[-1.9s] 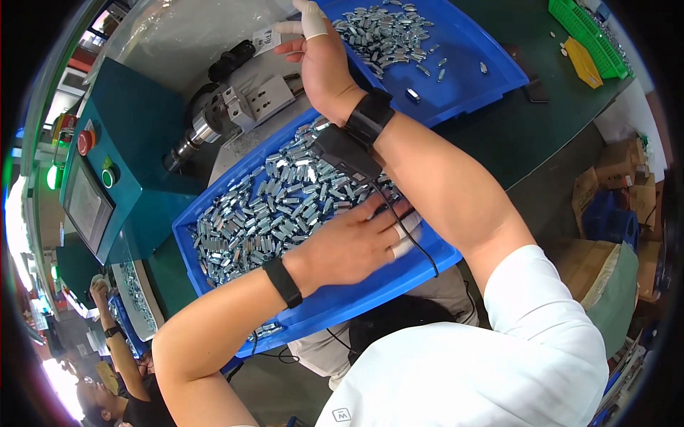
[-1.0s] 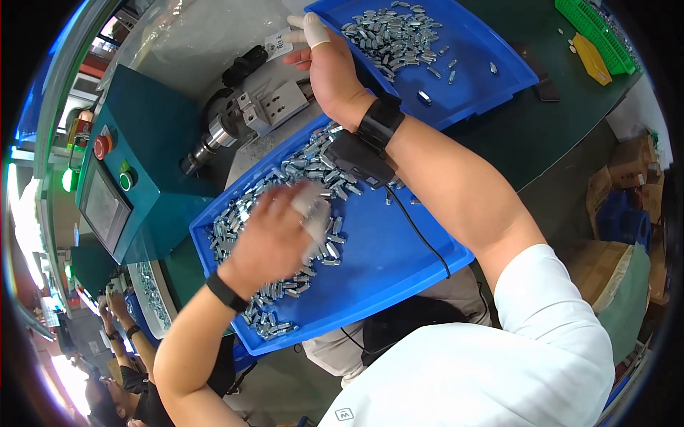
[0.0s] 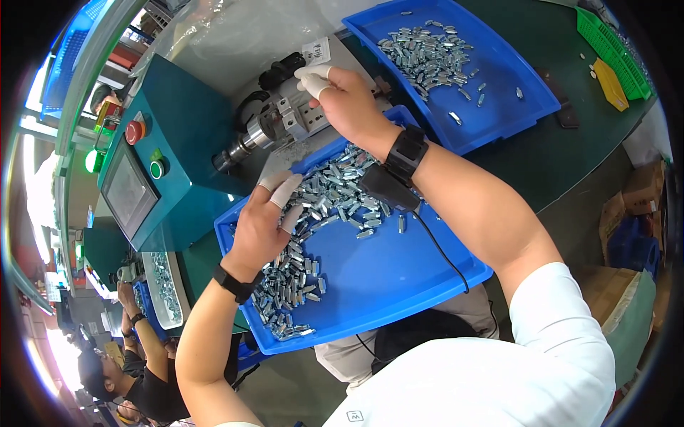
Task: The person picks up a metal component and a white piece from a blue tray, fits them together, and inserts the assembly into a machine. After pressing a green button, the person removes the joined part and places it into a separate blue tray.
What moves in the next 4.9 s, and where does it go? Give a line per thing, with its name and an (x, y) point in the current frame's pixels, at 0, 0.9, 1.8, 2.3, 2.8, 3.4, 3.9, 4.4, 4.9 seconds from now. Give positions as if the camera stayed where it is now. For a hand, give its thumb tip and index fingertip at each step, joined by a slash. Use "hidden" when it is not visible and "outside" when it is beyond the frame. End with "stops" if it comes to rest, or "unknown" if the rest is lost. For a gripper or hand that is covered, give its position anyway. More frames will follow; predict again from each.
metal sliding fixture block: (307, 115) (304, 116) (306, 120) (291, 125) (291, 125) (291, 121) (301, 117) (310, 116) (304, 120)
small silver metal component: hidden (298, 198) (283, 115) hidden hidden hidden (284, 100) hidden hidden
small silver metal component: hidden hidden hidden hidden hidden (304, 195) (305, 194) (306, 193) (281, 108)
left hand: (298, 212)/(303, 186) (295, 207)/(297, 194) (267, 131)/(275, 118) (324, 211)/(322, 196) (313, 206)/(312, 193) (303, 201)/(300, 188) (314, 205)/(318, 185) (303, 204)/(305, 191) (272, 119)/(277, 107)
right hand: (307, 83)/(297, 77) (309, 94)/(298, 86) (312, 106)/(304, 102) (292, 129)/(279, 126) (293, 130)/(280, 125) (296, 132)/(283, 117) (299, 105)/(292, 86) (321, 79)/(324, 51) (307, 98)/(301, 78)

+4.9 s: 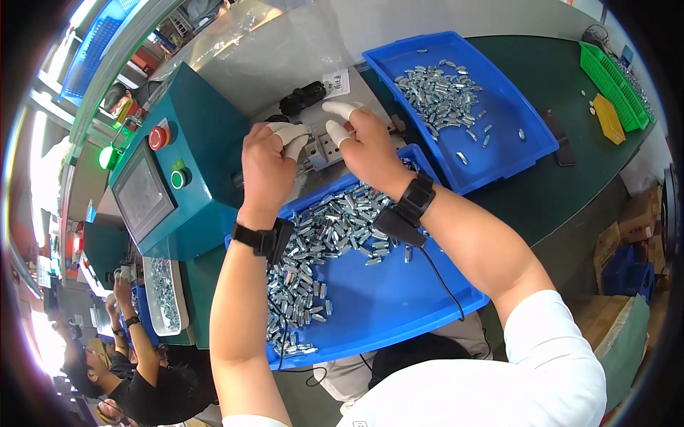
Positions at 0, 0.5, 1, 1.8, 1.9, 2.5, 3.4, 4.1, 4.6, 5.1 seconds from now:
metal sliding fixture block: (327, 148) (324, 146) (313, 153) (319, 146) (320, 146) (327, 143) (326, 148) (323, 150) (323, 148) (315, 151)
small silver metal component: (307, 135) (301, 139) (301, 138) (301, 136) (301, 138) (325, 118) (309, 133) (305, 134) hidden hidden
left hand: (298, 143)/(303, 133) (300, 177)/(305, 164) (329, 233)/(330, 214) (225, 197)/(190, 177) (226, 197)/(191, 175) (232, 196)/(196, 171) (236, 195)/(199, 172) (237, 198)/(200, 172) (240, 198)/(208, 174) (243, 199)/(220, 177)
right hand: (332, 128)/(328, 108) (327, 146)/(319, 139) (317, 166)/(308, 146) (322, 154)/(318, 139) (321, 156)/(316, 140) (328, 128)/(314, 112) (316, 133)/(315, 130) (308, 129)/(313, 126) (325, 141)/(324, 140) (324, 151)/(310, 147)

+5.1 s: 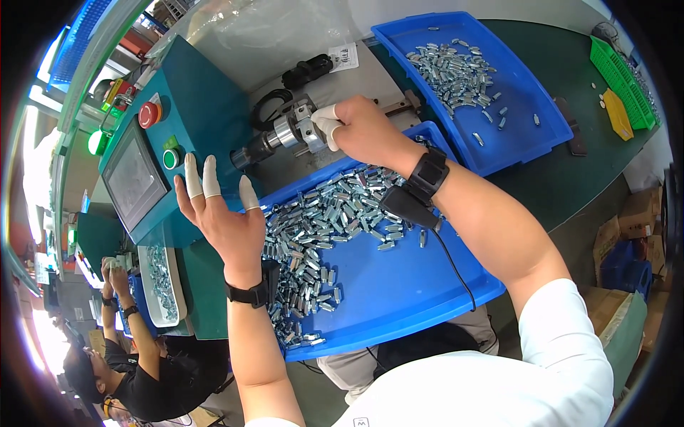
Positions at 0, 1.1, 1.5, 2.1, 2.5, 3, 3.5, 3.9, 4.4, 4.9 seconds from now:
metal sliding fixture block: (317, 127) (316, 126) (323, 120) (340, 121) (337, 123) (328, 123) (313, 128) (314, 128) (313, 127) (335, 120)
small silver metal component: hidden hidden hidden (326, 205) (309, 120) (311, 115) hidden hidden hidden (333, 75)
small silver metal component: hidden hidden hidden hidden hidden hidden hidden hidden (346, 220) (316, 188)
left hand: (239, 180)/(213, 157) (242, 180)/(218, 158) (284, 193)/(276, 171) (321, 218)/(329, 199) (291, 135)/(300, 123) (297, 133)/(308, 119) (327, 229)/(334, 211) (330, 237)/(340, 221) (333, 226)/(341, 213) (315, 194)/(316, 185)
right hand: (328, 127)/(312, 122) (327, 128)/(313, 117) (323, 139)/(306, 119) (390, 53)/(406, 39) (340, 87)/(340, 63) (335, 107)/(326, 102) (320, 132)/(308, 130) (320, 133)/(308, 127) (321, 132)/(311, 120) (335, 94)/(332, 76)

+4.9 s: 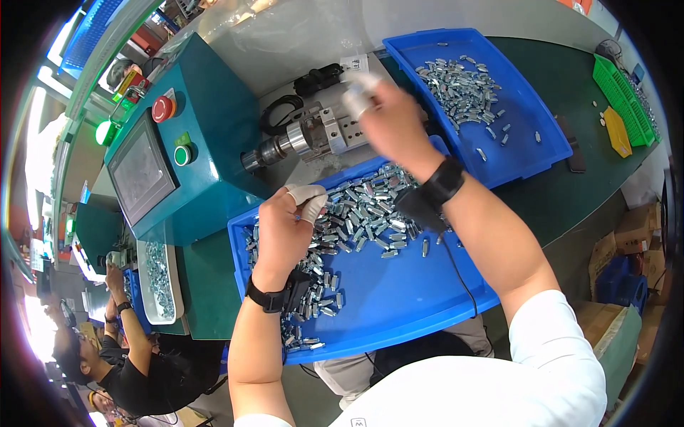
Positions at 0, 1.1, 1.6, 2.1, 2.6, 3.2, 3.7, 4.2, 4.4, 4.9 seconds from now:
metal sliding fixture block: (345, 129) (343, 131) (341, 131) (344, 129) (345, 134) (326, 133) (325, 135) (325, 135) (325, 135) (326, 128)
small silver metal component: (324, 195) (325, 117) (322, 126) (318, 119) (326, 122) hidden hidden hidden hidden hidden
left hand: (322, 200)/(323, 192) (309, 137)/(323, 124) (299, 139)/(306, 133) (293, 139)/(304, 132) (302, 129)/(314, 120) (313, 194)/(317, 179) (319, 220)/(323, 205) (318, 220)/(324, 203) (315, 220)/(323, 204) (307, 218)/(314, 202)
right hand: (348, 104)/(345, 86) (348, 118)/(345, 119) (349, 117)/(343, 113) (347, 116)/(346, 118) (349, 113)/(345, 114) (333, 133)/(321, 133) (333, 138)/(319, 132) (333, 139)/(319, 131) (330, 141)/(320, 128) (334, 149)/(320, 125)

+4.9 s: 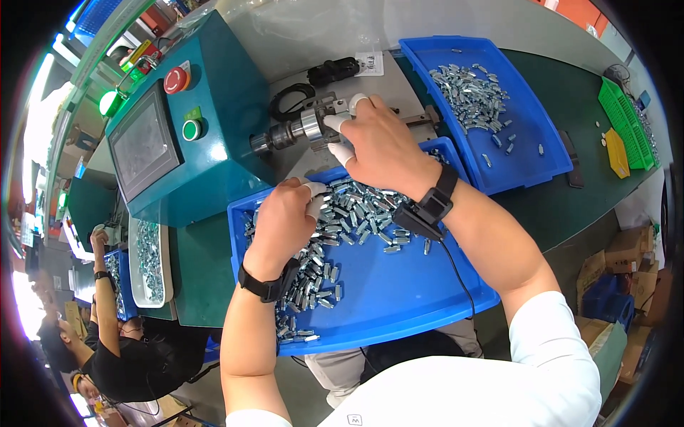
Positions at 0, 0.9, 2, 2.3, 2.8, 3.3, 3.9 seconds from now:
metal sliding fixture block: (339, 120) (370, 122) (351, 124) (336, 125) (339, 127) (340, 127) (343, 114)
small silver metal component: (325, 194) (340, 189) (334, 112) hidden hidden hidden hidden
left hand: (311, 208)/(319, 193) (327, 205)/(332, 194) (320, 131)/(336, 119) (335, 204)/(342, 189) (340, 219)/(340, 203) (343, 218)/(343, 203) (360, 211)/(348, 204)
right hand: (345, 141)/(334, 115) (395, 80)/(392, 63) (358, 116)/(352, 116) (345, 129)/(336, 133) (345, 132)/(330, 128) (349, 131)/(335, 125) (364, 120)/(351, 105)

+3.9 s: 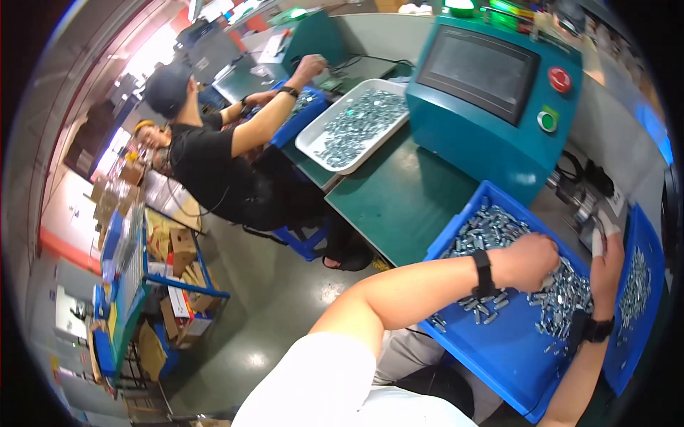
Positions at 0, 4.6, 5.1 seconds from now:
left hand: (542, 282)/(540, 270) (566, 269)/(565, 267) (558, 269)/(557, 264)

